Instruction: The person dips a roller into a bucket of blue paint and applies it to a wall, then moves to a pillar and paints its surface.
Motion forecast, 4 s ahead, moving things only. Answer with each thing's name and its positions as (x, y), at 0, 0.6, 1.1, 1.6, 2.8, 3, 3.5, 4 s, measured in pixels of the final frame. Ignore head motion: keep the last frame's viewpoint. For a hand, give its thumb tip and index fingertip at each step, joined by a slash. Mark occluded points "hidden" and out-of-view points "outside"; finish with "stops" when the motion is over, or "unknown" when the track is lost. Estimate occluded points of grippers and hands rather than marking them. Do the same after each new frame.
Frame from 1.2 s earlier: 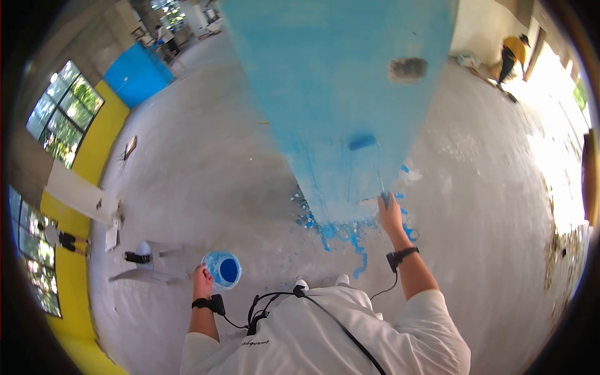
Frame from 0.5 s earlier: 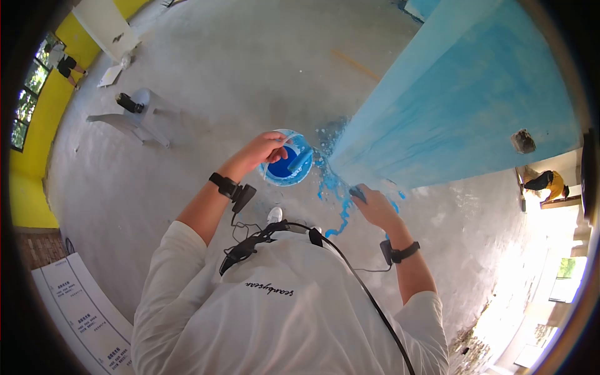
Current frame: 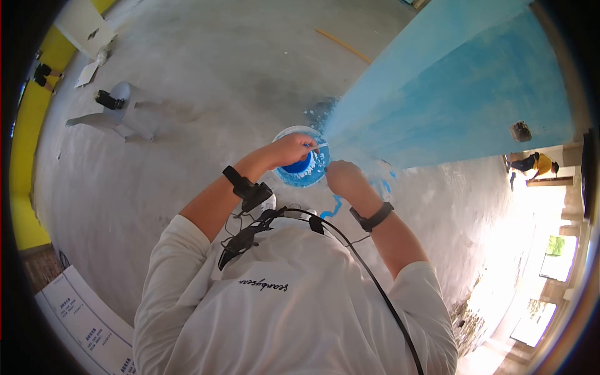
small bucket of blue paint: (300, 159) (306, 145) (316, 149) (318, 153) (306, 148) (302, 145) (295, 139) (300, 137)
small blue paint roller: (321, 164) (329, 173) (330, 181) (333, 182) (333, 176) (331, 173) (329, 167) (333, 164)
left hand: (310, 150)/(317, 153) (310, 128)/(319, 133) (318, 129)/(323, 137) (319, 131)/(324, 138) (308, 125)/(315, 130) (305, 123)/(313, 128) (297, 118)/(307, 121) (302, 111)/(308, 118)
right hand: (327, 175)/(335, 176) (349, 187)/(340, 197) (346, 200)/(336, 207) (347, 201)/(337, 207) (349, 193)/(342, 200) (347, 190)/(339, 198) (347, 185)/(339, 194) (351, 182)/(343, 189)

